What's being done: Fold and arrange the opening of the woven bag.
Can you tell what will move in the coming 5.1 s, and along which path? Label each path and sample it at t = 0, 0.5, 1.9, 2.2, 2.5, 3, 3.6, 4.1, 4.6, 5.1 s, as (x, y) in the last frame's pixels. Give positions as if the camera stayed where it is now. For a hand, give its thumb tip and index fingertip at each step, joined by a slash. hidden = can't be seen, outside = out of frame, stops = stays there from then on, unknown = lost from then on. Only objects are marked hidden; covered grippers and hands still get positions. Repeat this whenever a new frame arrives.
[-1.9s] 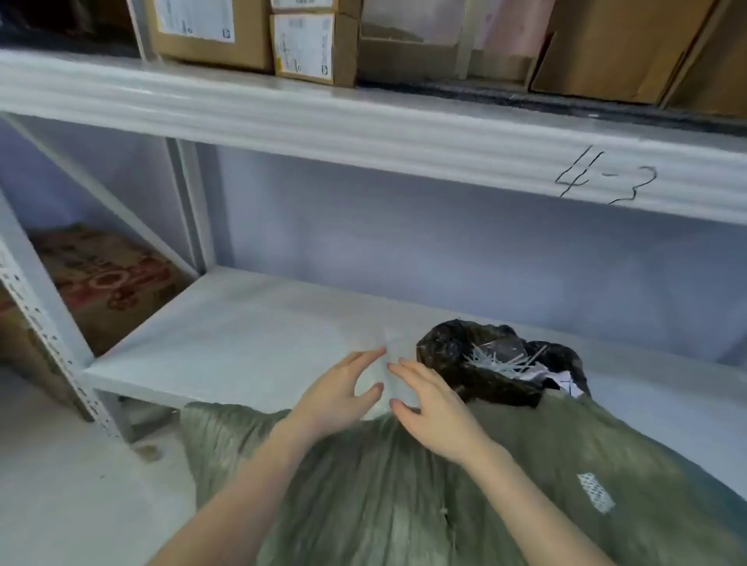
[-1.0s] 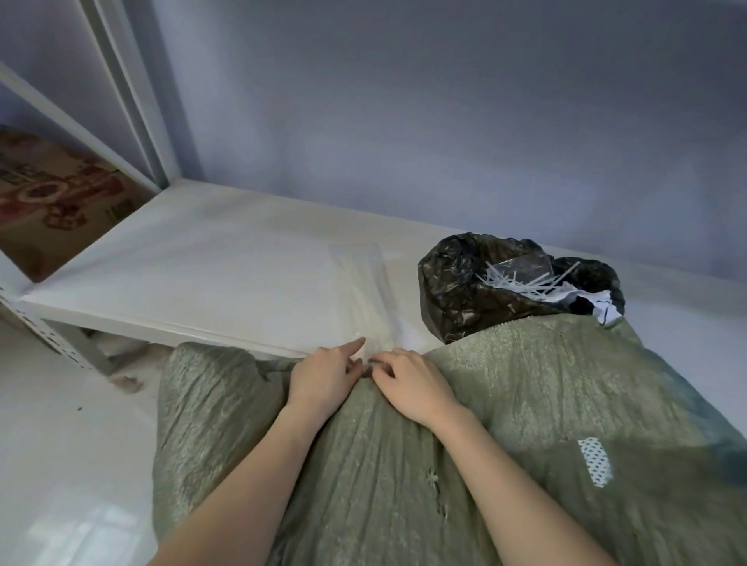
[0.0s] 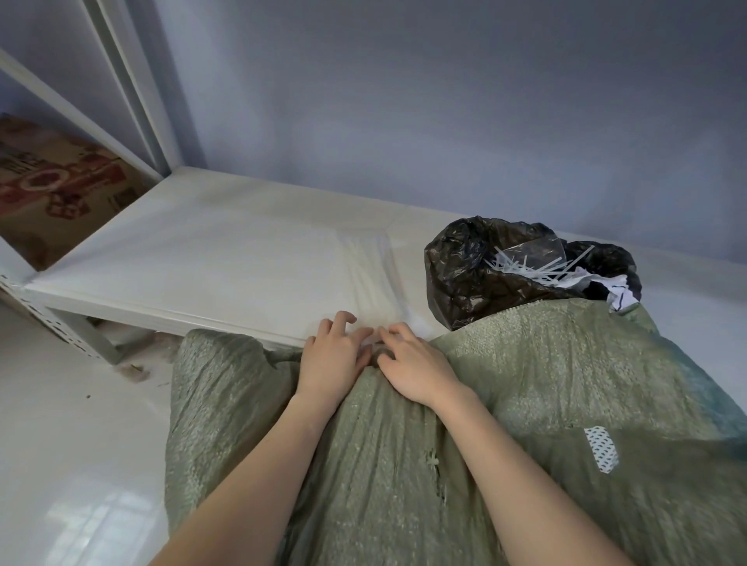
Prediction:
green woven bag: (434, 441) (434, 441) (434, 441) (434, 441) (434, 441) (446, 467) (463, 465) (466, 451) (465, 456) (466, 444)
white cable tie: hidden (389, 340) (393, 309) (522, 283) outside outside outside outside outside outside
left hand: (368, 347)/(368, 332) (378, 341)/(374, 330) (412, 224)/(379, 267) (503, 202)/(499, 258) (652, 362)/(633, 331) (711, 412)/(633, 307) (709, 406)/(583, 314) (656, 270)/(600, 169) outside (675, 280)/(669, 301)
right hand: (382, 351)/(377, 329) (395, 336)/(388, 331) (382, 277)/(385, 297) (497, 231)/(491, 271) outside (677, 390)/outside (733, 395)/outside (672, 334)/outside (638, 352)/(709, 277) (662, 338)/(723, 256)

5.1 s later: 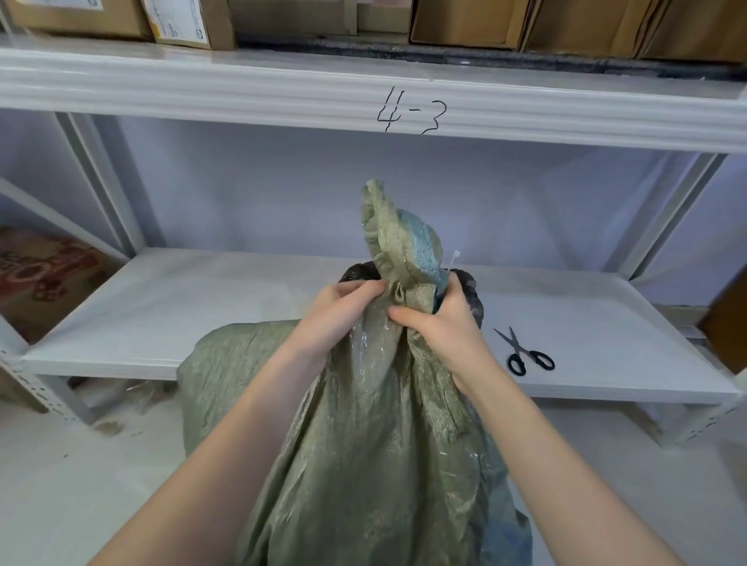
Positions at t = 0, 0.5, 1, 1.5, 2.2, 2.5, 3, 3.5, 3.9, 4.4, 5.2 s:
green woven bag: (373, 414) (374, 406) (376, 408) (378, 407) (368, 411) (361, 413) (364, 421) (364, 417) (362, 408) (371, 414) (390, 422)
left hand: (389, 283)/(398, 292) (380, 267)/(405, 253) (374, 275)/(397, 288) (375, 276)/(404, 263) (265, 280)/(260, 317) (265, 265)/(274, 289) (265, 270)/(309, 334) (340, 291)/(342, 282) (324, 219)/(321, 220) (330, 225)/(335, 224) (400, 345)/(401, 314)
right hand: (384, 305)/(412, 271) (393, 303)/(397, 277) (400, 302)/(415, 280) (368, 299)/(374, 280) (385, 295)/(389, 277) (367, 292)/(369, 275) (364, 292)/(369, 277) (334, 288)/(344, 267) (306, 296)/(305, 290) (298, 318)/(306, 290) (346, 240)/(392, 229)

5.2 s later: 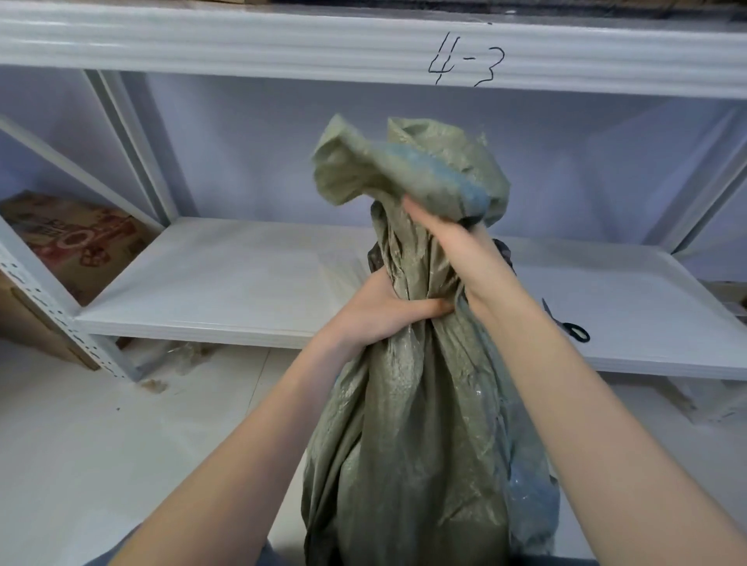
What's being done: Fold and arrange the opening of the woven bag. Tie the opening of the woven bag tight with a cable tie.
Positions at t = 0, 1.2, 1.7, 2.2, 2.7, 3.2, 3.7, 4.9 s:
green woven bag: (426, 385) (413, 382) (414, 382) (414, 384) (413, 381) (409, 383) (408, 386) (411, 392)
white cable tie: hidden (453, 263) (439, 261) (429, 259) (432, 253) (429, 264) (421, 269) (395, 280)
left hand: (447, 307)/(447, 277) (415, 271)/(416, 269) (421, 269)/(423, 250) (416, 270)/(417, 254) (415, 259)/(404, 243) (410, 250)/(375, 284) (410, 248)/(403, 252) (400, 277)/(368, 257)
right hand: (397, 199)/(438, 190) (503, 209)/(489, 238) (449, 242)/(440, 250) (439, 239)/(419, 249) (433, 246)/(419, 259) (446, 243)/(433, 259) (421, 263)/(416, 268) (387, 285)/(398, 293)

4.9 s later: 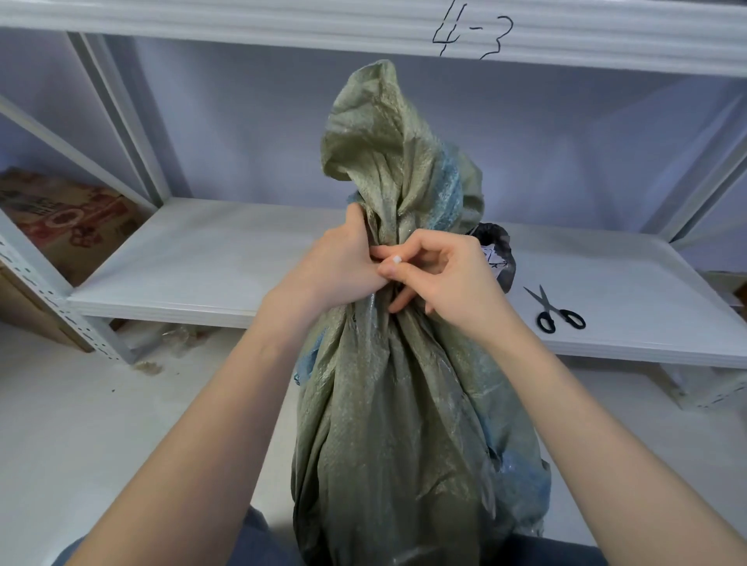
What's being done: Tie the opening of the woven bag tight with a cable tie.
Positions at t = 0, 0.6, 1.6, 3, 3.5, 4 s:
white cable tie: (394, 260) (391, 259) (405, 251) (405, 261) (415, 253) (408, 261)
left hand: (399, 258)/(367, 238) (376, 259)/(383, 247) (397, 248)/(389, 266) (407, 262)/(400, 265) (420, 258)/(419, 251) (403, 264)/(398, 264)
right hand: (386, 266)/(397, 274) (399, 270)/(414, 280) (411, 258)/(418, 247) (414, 256)/(408, 233) (420, 250)/(418, 227) (421, 250)/(418, 216)

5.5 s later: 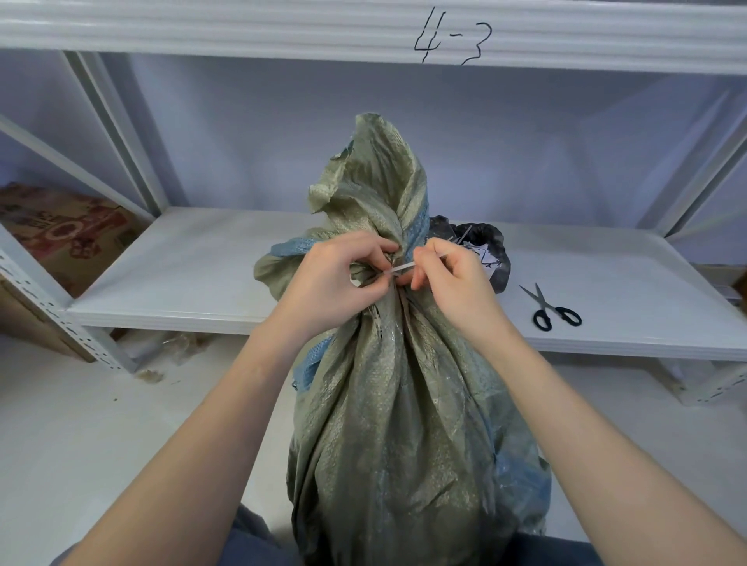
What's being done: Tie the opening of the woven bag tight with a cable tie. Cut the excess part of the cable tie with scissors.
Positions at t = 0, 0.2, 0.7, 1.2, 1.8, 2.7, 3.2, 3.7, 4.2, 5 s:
green woven bag: (406, 385) (406, 385) (407, 382) (409, 384) (407, 385) (408, 396) (401, 408) stops
left hand: (383, 275)/(384, 274) (385, 277)/(389, 274) (386, 273)/(383, 274) (392, 272)/(396, 265) (391, 273)/(381, 272) (395, 283)/(393, 259) (475, 267)/(476, 194) (577, 305)/(586, 232) (552, 325)/(555, 279) (541, 330)/(539, 291)
right hand: (411, 246)/(413, 278) (381, 260)/(397, 283) (399, 257)/(408, 277) (410, 248)/(420, 273) (408, 248)/(419, 274) (409, 262)/(414, 272) (483, 240)/(502, 193) (618, 295)/(648, 242) (569, 315)/(590, 288) (555, 319)/(565, 314)

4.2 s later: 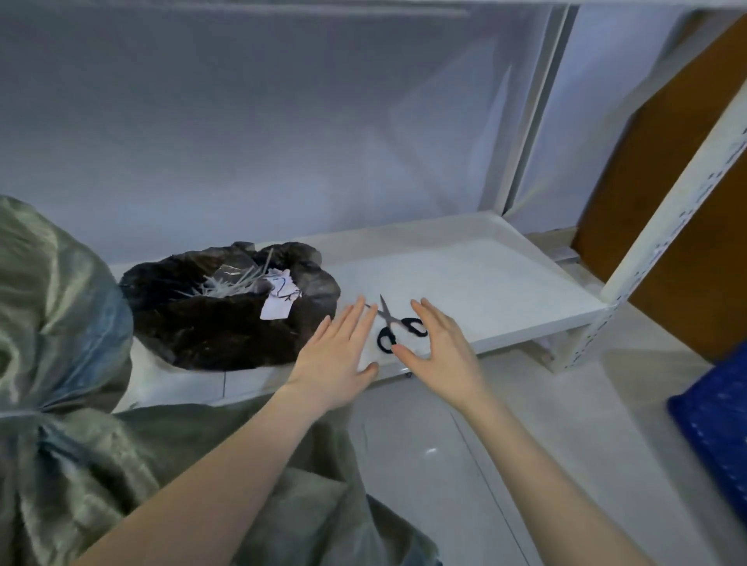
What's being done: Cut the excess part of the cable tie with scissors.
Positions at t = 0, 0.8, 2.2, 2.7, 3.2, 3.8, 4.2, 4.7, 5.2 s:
white cable tie: (17, 413) (17, 413) (17, 413) (17, 413) (17, 413) outside outside outside outside
black-handled scissors: (393, 323) (395, 326) outside outside (114, 450) (81, 444) (32, 456) (11, 461) (6, 460)
left hand: (379, 355)/(371, 296) (381, 357)/(372, 309) outside outside outside outside outside stops
right hand: (392, 339)/(413, 296) (400, 336)/(410, 326) outside outside/(80, 454) (100, 502)/(176, 449) (59, 479)/(137, 438) (2, 494)/(102, 450) outside/(95, 470) outside/(85, 471)

